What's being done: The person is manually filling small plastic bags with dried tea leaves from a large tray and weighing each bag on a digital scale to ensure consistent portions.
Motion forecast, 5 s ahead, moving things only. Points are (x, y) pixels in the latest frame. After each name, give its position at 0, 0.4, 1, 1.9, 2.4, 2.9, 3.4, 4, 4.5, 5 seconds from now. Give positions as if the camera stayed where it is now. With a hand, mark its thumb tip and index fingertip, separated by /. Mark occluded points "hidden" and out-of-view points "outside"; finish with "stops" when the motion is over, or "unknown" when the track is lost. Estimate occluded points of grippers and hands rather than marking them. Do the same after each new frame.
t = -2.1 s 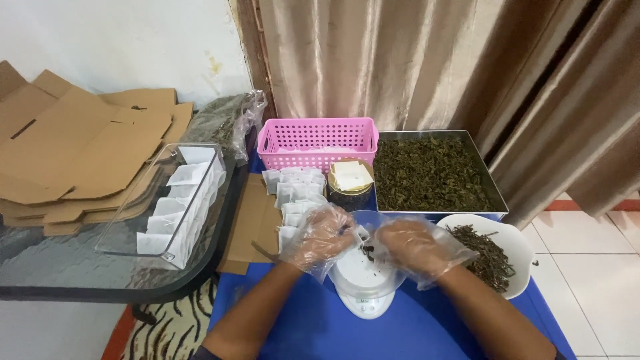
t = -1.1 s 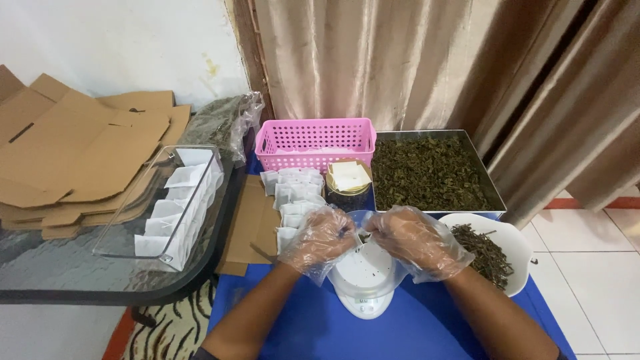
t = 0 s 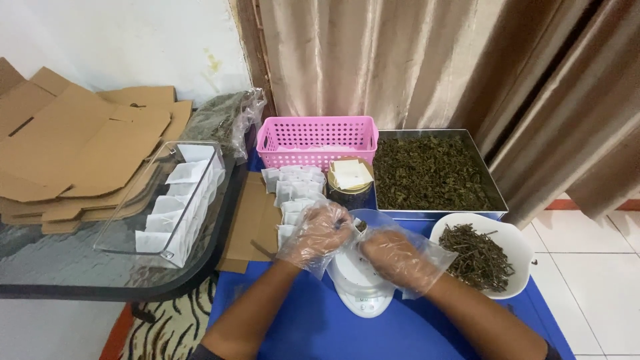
left hand: (348, 225)/(349, 225) (350, 225)/(351, 226) (357, 235)/(357, 232) (353, 226)/(357, 223) (352, 232)/(353, 230) (351, 225)/(354, 227) (353, 230)/(356, 232) (353, 230)/(356, 230) (359, 235)/(356, 222) (353, 239)/(355, 236)
right hand: (345, 251)/(341, 250) (346, 250)/(342, 249) (373, 240)/(369, 239) (370, 232)/(365, 232) (375, 232)/(367, 231) (373, 236)/(367, 233) (373, 241)/(370, 241) (374, 247)/(376, 248) (367, 237)/(366, 234) (376, 240)/(371, 237)

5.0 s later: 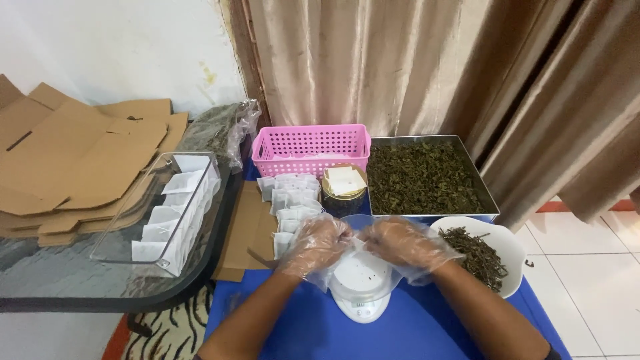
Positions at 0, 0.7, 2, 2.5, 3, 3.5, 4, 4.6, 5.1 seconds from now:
left hand: (347, 243)/(349, 240) (343, 240)/(345, 240) (344, 237)/(347, 236) (346, 237)/(347, 238) (346, 237)/(346, 238) (347, 237)/(346, 236) (349, 236)/(348, 236) (350, 233)/(349, 233) (349, 230)/(351, 228)
right hand: (369, 243)/(364, 240) (407, 190)/(405, 190) (404, 204)/(393, 204) (418, 185)/(414, 185) (396, 186)/(393, 187) (373, 219)/(365, 219) (360, 228)/(355, 226) (366, 232)/(361, 233) (368, 243)/(357, 235)

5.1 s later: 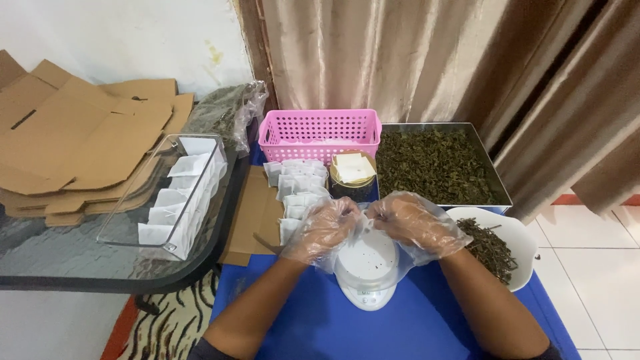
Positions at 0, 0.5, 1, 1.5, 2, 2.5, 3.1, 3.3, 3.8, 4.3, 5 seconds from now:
small white tea bag: (362, 225) (361, 228) (361, 231) (360, 230) (360, 231) (360, 233) (361, 234) (361, 235) (361, 234) (361, 236) (359, 239)
right hand: (377, 234)/(366, 225) (389, 231)/(378, 224) (377, 224)/(368, 218) (377, 217)/(369, 212) (438, 182)/(433, 177) (405, 172)/(405, 174) (403, 190)/(403, 187) (410, 190)/(410, 190) (403, 195)/(397, 193) (411, 188)/(404, 185) (375, 212)/(377, 214)

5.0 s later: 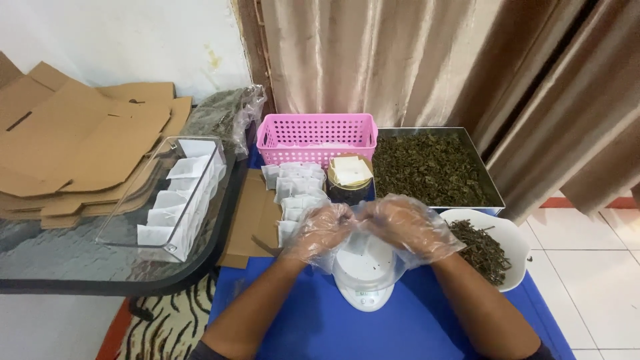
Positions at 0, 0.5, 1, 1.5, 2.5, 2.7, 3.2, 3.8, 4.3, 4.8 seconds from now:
left hand: (355, 222)/(357, 220) (352, 220)/(353, 222) (353, 220)/(355, 221) (350, 220)/(351, 219) (351, 221)/(352, 221) (349, 223)/(353, 222) (352, 219)/(356, 219) (355, 219)/(356, 221) (356, 216)/(355, 215) (350, 211)/(352, 208)
right hand: (372, 212)/(374, 214) (366, 219)/(368, 223) (391, 212)/(388, 212) (405, 187)/(408, 188) (374, 214)/(368, 210) (376, 215)/(370, 211) (359, 224)/(354, 220) (364, 233)/(360, 231) (368, 233)/(366, 230) (390, 212)/(385, 210)

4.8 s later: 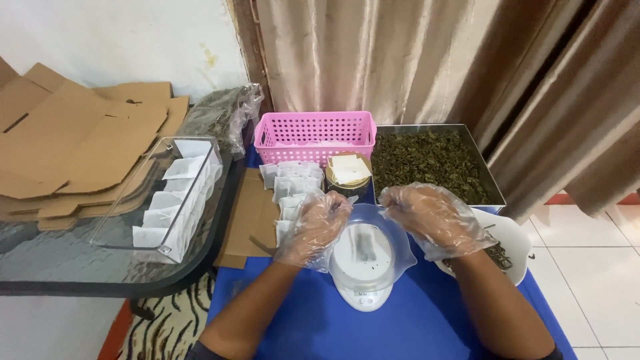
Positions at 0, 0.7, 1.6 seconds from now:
left hand: (348, 212)/(349, 208) (319, 195)/(322, 194) (293, 195)/(301, 192)
right hand: (387, 212)/(383, 211) (387, 209)/(383, 208) (385, 225)/(381, 218)

